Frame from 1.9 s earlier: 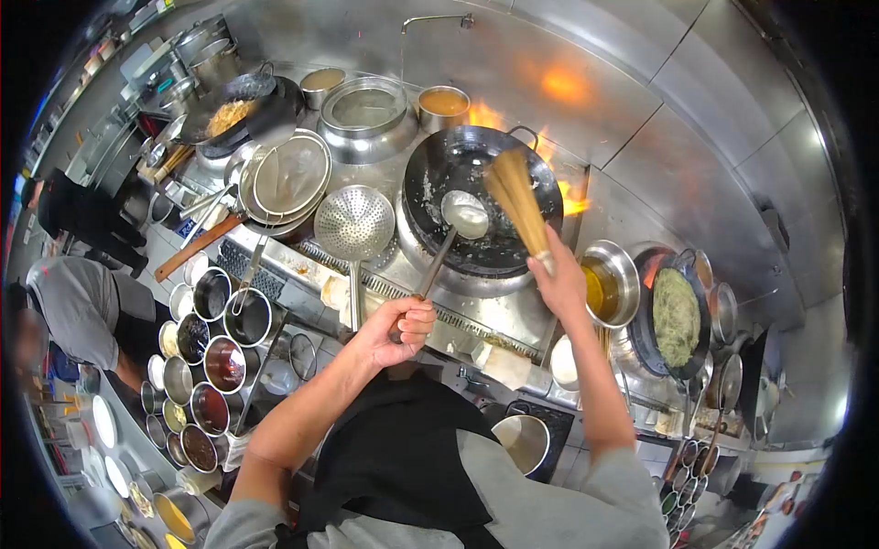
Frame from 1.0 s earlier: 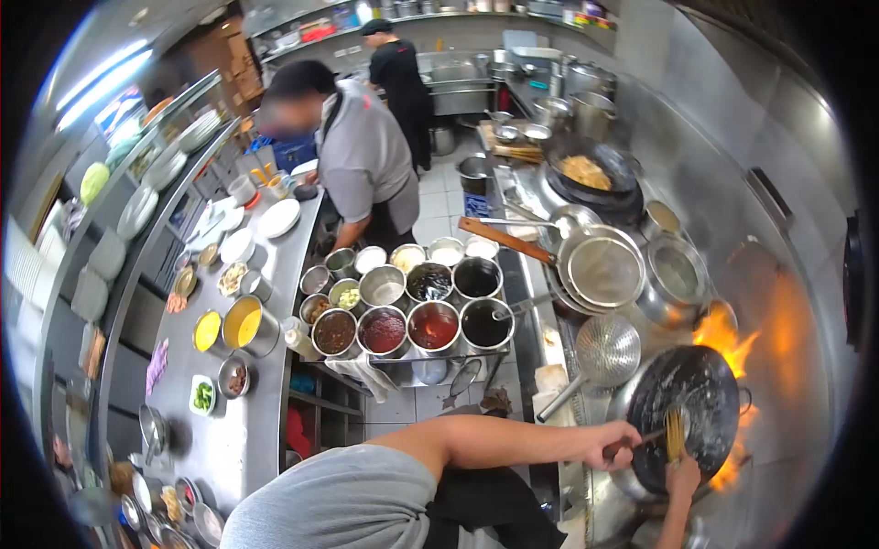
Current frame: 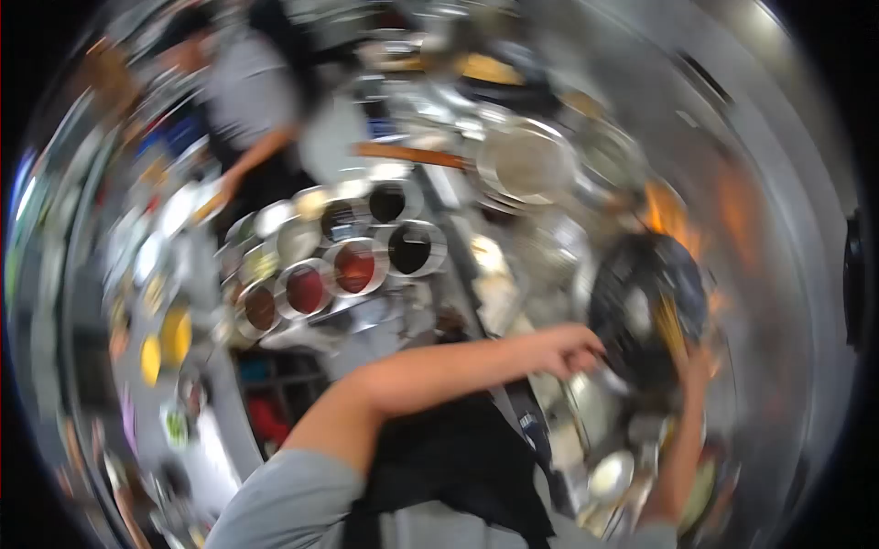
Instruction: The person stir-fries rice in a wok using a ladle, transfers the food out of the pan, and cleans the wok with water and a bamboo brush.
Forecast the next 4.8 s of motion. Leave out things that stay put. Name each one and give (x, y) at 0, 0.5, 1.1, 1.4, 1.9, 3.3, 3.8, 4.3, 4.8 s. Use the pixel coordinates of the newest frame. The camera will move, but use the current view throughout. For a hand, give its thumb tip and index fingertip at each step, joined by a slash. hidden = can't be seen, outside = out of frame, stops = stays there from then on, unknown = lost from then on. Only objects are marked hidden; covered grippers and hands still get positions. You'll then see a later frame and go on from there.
long steel ladle: (621, 329) (633, 328) (604, 321) (588, 321) (611, 328) (613, 290) (625, 289) (612, 279) (625, 280)
bamboo wok brush: (672, 329) (667, 318) (677, 322) (680, 324) (689, 328) (692, 333) (723, 334) (765, 341) (759, 338)
left hand: (603, 347)/(585, 347) (607, 345)/(597, 348) (542, 329)/(541, 325) (533, 340)/(534, 336) (508, 360)/(498, 358) (506, 304)/(502, 299) (522, 317)/(512, 311) (509, 320)/(498, 316) (519, 336)/(508, 334)
right hand: (676, 353)/(686, 339) (652, 348)/(661, 339) (622, 292)/(628, 268) (629, 274)/(641, 248) (686, 352)/(691, 338) (691, 354)/(701, 343) (719, 364)/(728, 356) (756, 375)/(762, 362) (744, 376)/(750, 365)

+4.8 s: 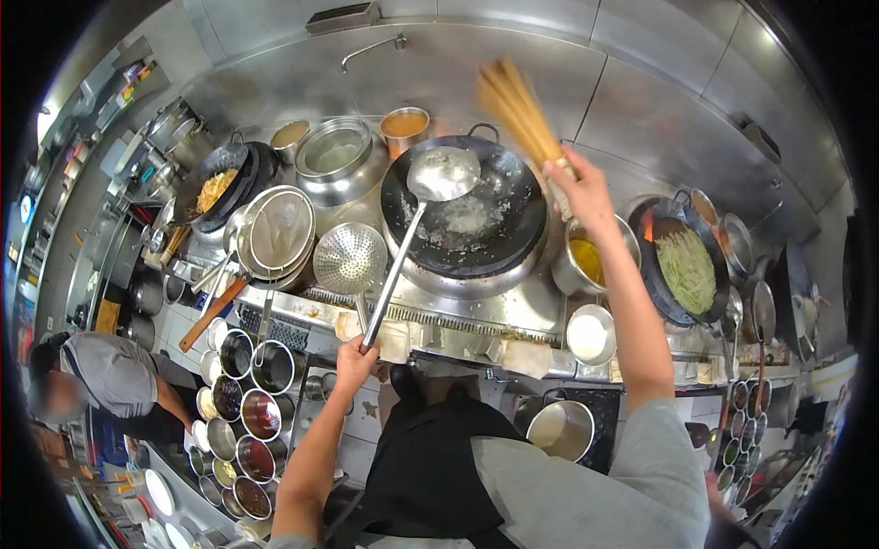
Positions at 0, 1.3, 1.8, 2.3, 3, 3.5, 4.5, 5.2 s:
long steel ladle: (418, 215) (407, 234) (375, 283) (376, 297) stops
bamboo wok brush: (526, 121) (444, 161) (454, 195) (466, 180) (428, 181) (456, 174) (435, 210) (412, 203)
left hand: (375, 347)/(368, 354) (401, 376)/(388, 386) (410, 369)/(409, 378) (409, 369)/(392, 352) (449, 271)/(438, 277) (445, 270)/(435, 277) (446, 279)/(437, 275) (415, 255)/(420, 259)
right hand: (549, 163)/(555, 145) (475, 196)/(485, 170) (464, 202)/(475, 200) (473, 187)/(480, 185) (442, 195)/(449, 191) (470, 187)/(475, 186) (450, 211)/(457, 210) (427, 201)/(427, 188)

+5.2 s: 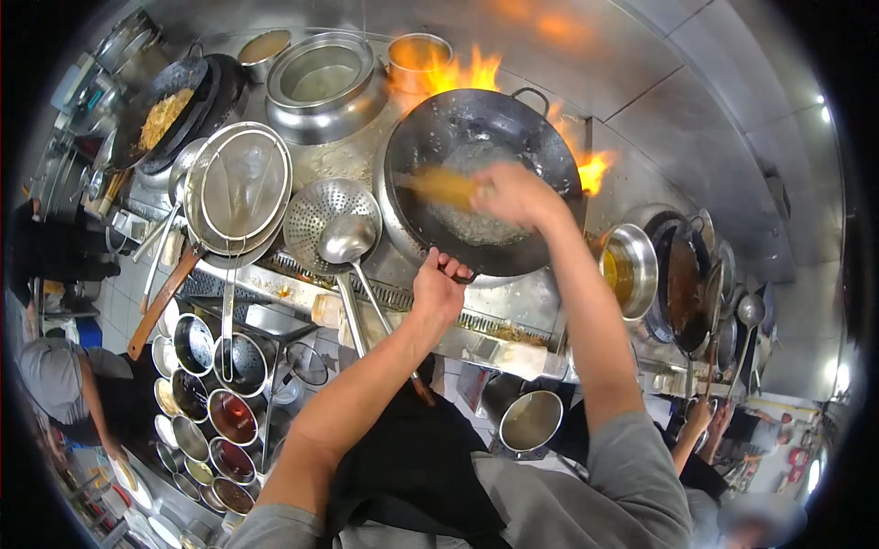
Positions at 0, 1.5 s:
bamboo wok brush: (449, 189) (553, 300)
black wok: (482, 181) (522, 178)
left hand: (433, 249)/(442, 260) (510, 237)/(507, 268)
right hand: (474, 195)/(471, 170) (561, 340)/(569, 310)

